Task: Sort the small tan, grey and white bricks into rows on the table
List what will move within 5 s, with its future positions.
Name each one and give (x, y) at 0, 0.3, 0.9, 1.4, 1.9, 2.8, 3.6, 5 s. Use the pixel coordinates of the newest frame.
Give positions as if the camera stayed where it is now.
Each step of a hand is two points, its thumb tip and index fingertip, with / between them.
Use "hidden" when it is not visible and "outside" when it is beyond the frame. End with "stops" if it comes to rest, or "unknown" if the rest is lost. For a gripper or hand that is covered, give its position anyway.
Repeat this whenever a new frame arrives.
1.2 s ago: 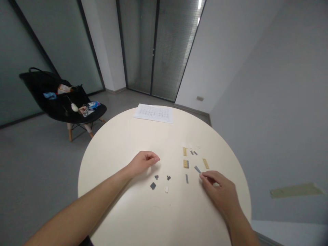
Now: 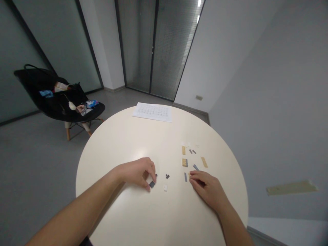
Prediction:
dark grey square brick: (152, 184) (153, 183) (164, 173) (167, 173) (171, 171) (195, 158) stops
left hand: (150, 192)/(157, 185) (152, 190)/(155, 185) (164, 169)/(162, 177) (167, 170)/(166, 180) (169, 170)/(169, 178) (157, 174)/(161, 172) (158, 176)/(158, 174) (168, 178)/(164, 173)
right hand: (193, 179)/(190, 179) (196, 175)/(195, 176) (183, 178)/(180, 174) (172, 176)/(167, 175) (173, 174)/(170, 168) (196, 159)/(194, 159) (169, 178)/(167, 175) (170, 177)/(166, 175)

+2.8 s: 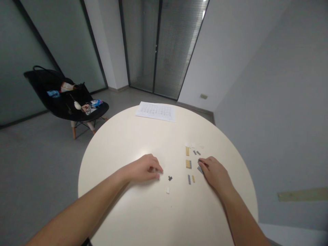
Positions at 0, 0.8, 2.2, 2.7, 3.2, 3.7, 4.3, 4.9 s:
dark grey corner brick: hidden (159, 176) hidden hidden (174, 175) (207, 175) (205, 183) (203, 184)
dark grey corner brick: (170, 178) (169, 179) hidden hidden (174, 175) (207, 175) (205, 183) (206, 184)
left hand: (160, 177)/(164, 175) (160, 179)/(160, 177) (170, 182)/(166, 176) (170, 183)/(167, 177) (171, 179)/(169, 173) (169, 182)/(168, 179) (169, 202)/(172, 193) (169, 190)/(172, 182)
right hand: (201, 162)/(198, 161) (172, 181)/(169, 178) (173, 181)/(168, 179) (173, 181)/(169, 181) (181, 177)/(176, 176) (212, 178)/(209, 177) (209, 184)/(207, 184) (208, 182)/(207, 183)

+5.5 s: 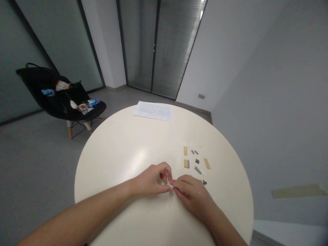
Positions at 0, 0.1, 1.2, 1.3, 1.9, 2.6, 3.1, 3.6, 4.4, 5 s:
small white brick: (171, 186) (172, 187) (218, 173) (218, 172) (210, 173) (211, 174) (210, 174) (211, 175) (214, 178) (214, 178)
left hand: (171, 190)/(171, 179) (172, 192)/(171, 179) (166, 176)/(167, 174) (166, 176)/(167, 175) (166, 176)/(167, 176) (166, 176)/(166, 179) (165, 177)/(166, 179) (165, 176)/(166, 179) (162, 170)/(162, 173) (149, 153)/(150, 149)
right hand: (176, 187)/(170, 184) (175, 188)/(170, 186) (219, 165)/(221, 164) (218, 166)/(220, 166) (211, 172)/(213, 175) (212, 175)/(215, 179) (212, 175)/(214, 179) (213, 170)/(215, 175) (223, 166)/(224, 177) (201, 162)/(202, 165)

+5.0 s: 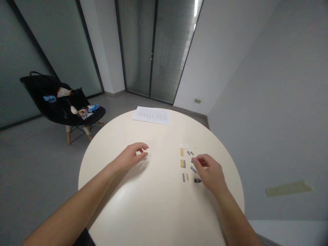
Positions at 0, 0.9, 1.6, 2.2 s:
left hand: (148, 153)/(149, 150) (149, 175)/(152, 155) (150, 175)/(153, 157) unknown
right hand: (194, 159)/(195, 162) (154, 181)/(156, 159) (153, 180)/(155, 160) unknown

